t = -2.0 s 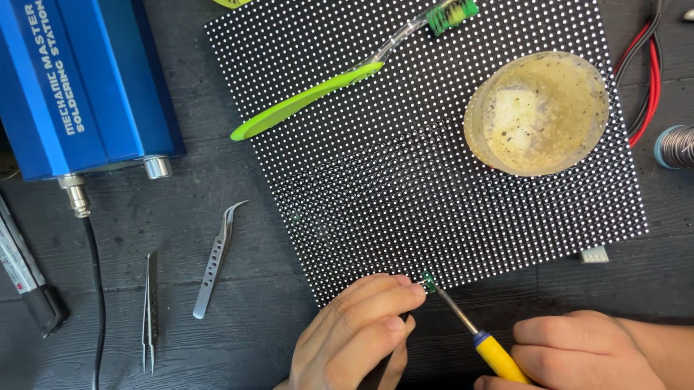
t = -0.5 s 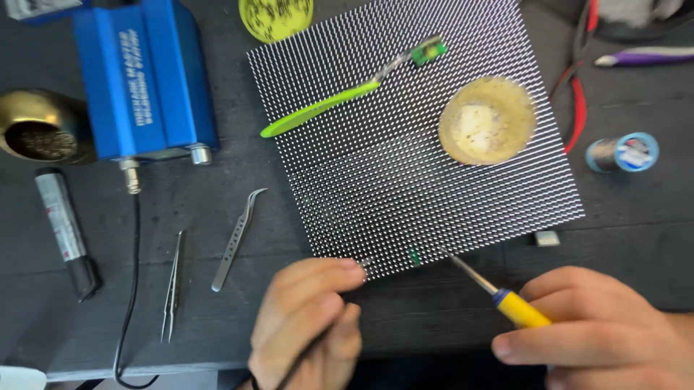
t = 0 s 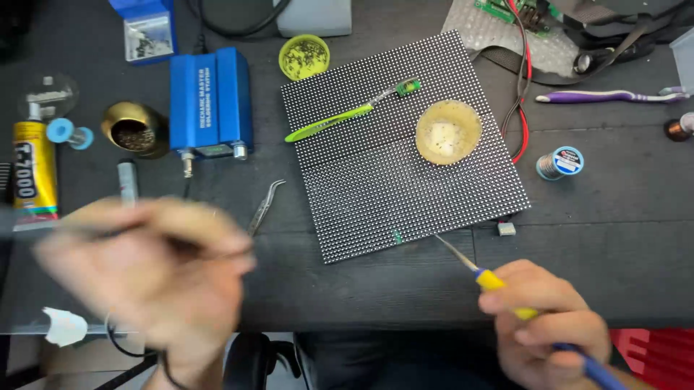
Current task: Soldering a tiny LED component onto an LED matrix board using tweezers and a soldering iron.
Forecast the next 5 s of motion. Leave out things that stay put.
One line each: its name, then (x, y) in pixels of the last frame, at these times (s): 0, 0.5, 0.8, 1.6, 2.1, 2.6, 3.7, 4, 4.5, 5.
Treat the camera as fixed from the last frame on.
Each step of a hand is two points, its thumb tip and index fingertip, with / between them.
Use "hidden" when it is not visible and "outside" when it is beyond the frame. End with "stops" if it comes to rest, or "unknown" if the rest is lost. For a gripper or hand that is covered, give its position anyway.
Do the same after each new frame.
yellow and blue soldering iron: (505, 292) (461, 269) (575, 274) outside outside (517, 323) (488, 307) (482, 311) (475, 311) (475, 310)
black curved tweezers: (136, 226) (368, 225) (385, 213) (371, 186) stops
blue solder wire spool: (561, 164) (561, 164) (561, 164) (562, 162) (519, 195) (407, 272) (392, 293) (393, 289) (399, 292) (398, 292)
left hand: (137, 240)/(145, 216) (372, 220)/(387, 210) (384, 224)/(396, 182) (618, 203)/(678, 165) (636, 255)/(651, 221) (439, 275)/(438, 264) (396, 272)/(378, 262) (395, 270)/(380, 259) stops
right hand: (577, 359)/(527, 334) (513, 323)/(479, 309) (618, 350)/(579, 317) outside outside outside/(541, 358) (558, 361)/(505, 338) (552, 363)/(501, 344) (546, 358)/(495, 341) (541, 358)/(494, 341)

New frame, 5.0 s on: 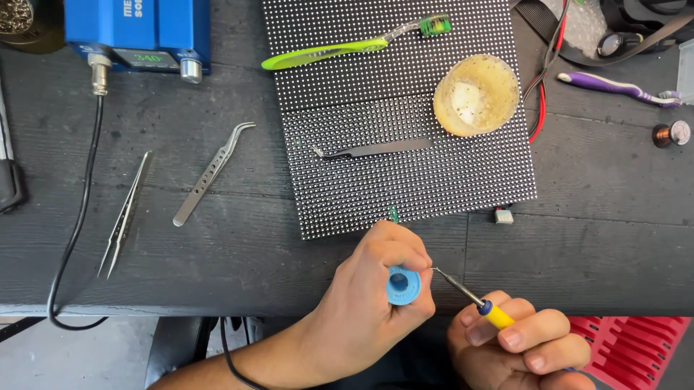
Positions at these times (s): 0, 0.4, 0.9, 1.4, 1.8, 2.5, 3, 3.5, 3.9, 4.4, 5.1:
yellow and blue soldering iron: (503, 321) (501, 321) (500, 320) (499, 320) (502, 320) (525, 336) (532, 328) (507, 303) (471, 282) (454, 274) (454, 273)
black curved tweezers: (373, 149) (373, 149) (373, 149) (373, 149) (373, 149) (373, 149) (373, 149) (404, 137) (356, 193) (365, 246) (382, 253)
blue solder wire spool: (401, 285) (401, 285) (399, 284) (400, 285) (396, 285) (162, 143) (166, 143) stops
left hand: (425, 275)/(422, 260) (424, 274)/(418, 261) (423, 273)/(415, 260) (423, 274)/(415, 260) (422, 275)/(413, 263) (183, 180)/(149, 150) (291, 173)/(283, 141) (373, 168)/(406, 142) (390, 202)/(410, 197) (393, 214)/(401, 200) (395, 217)/(403, 201)
right hand: (584, 386)/(530, 362) (583, 383)/(528, 363) (582, 383)/(526, 361) (581, 383)/(527, 362) (583, 384)/(530, 364) outside/(538, 371) outside/(539, 365) (587, 384)/(522, 347) (473, 335)/(493, 328) (465, 316)/(442, 293) (459, 305)/(442, 299)

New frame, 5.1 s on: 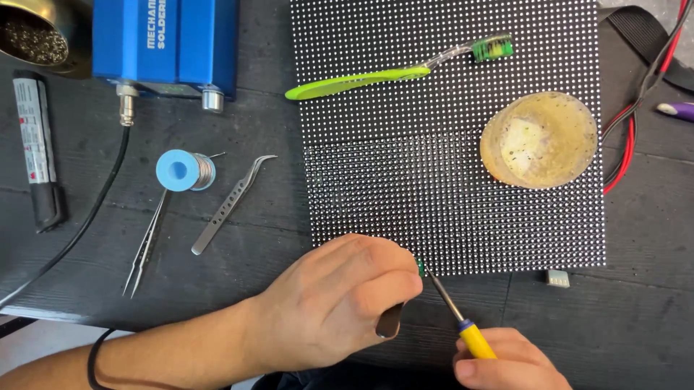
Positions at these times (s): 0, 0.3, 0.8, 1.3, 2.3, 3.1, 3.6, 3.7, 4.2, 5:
black curved tweezers: (395, 311) (396, 317) (399, 323) stops
left hand: (401, 301)/(412, 286) (403, 299)/(411, 287) (402, 290)/(410, 287) (402, 287)/(412, 285) stops
right hand: (478, 389)/(459, 373) (472, 389)/(455, 373) (467, 387)/(451, 370) (462, 382)/(449, 366) stops

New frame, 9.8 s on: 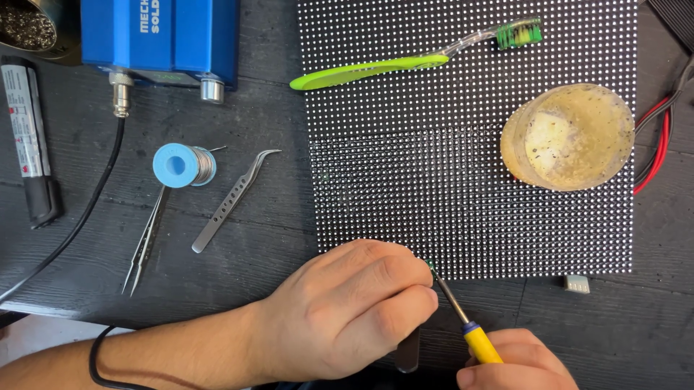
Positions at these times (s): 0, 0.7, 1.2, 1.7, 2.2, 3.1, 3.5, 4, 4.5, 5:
right hand: outside/(459, 384) outside/(460, 383) outside/(462, 385) outside/(462, 382) outside/(462, 382) outside/(461, 383) outside/(473, 383) outside/(471, 386) stops

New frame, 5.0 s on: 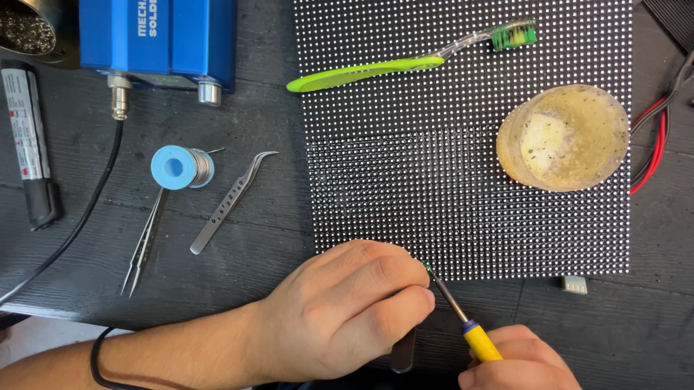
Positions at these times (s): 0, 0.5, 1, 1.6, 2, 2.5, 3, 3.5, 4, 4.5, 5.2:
yellow and blue soldering iron: (484, 346) (494, 350) (487, 349) (483, 347) (481, 350) (478, 348) (486, 346) (510, 368) outside hidden hidden
black curved tweezers: (404, 339) (404, 338) (405, 337) (406, 340) (407, 340) (411, 342) (423, 347) (412, 364) outside outside outside
left hand: (408, 290)/(424, 300) (410, 290)/(422, 296) (407, 291)/(424, 295) (411, 295)/(424, 299) (414, 295)/(425, 298) (409, 296)/(429, 300) (430, 349)/(435, 318) (413, 351)/(430, 354) outside outside outside
right hand: outside/(464, 388) outside outside/(468, 387) outside outside outside/(453, 389) (480, 373)/(472, 370) unknown

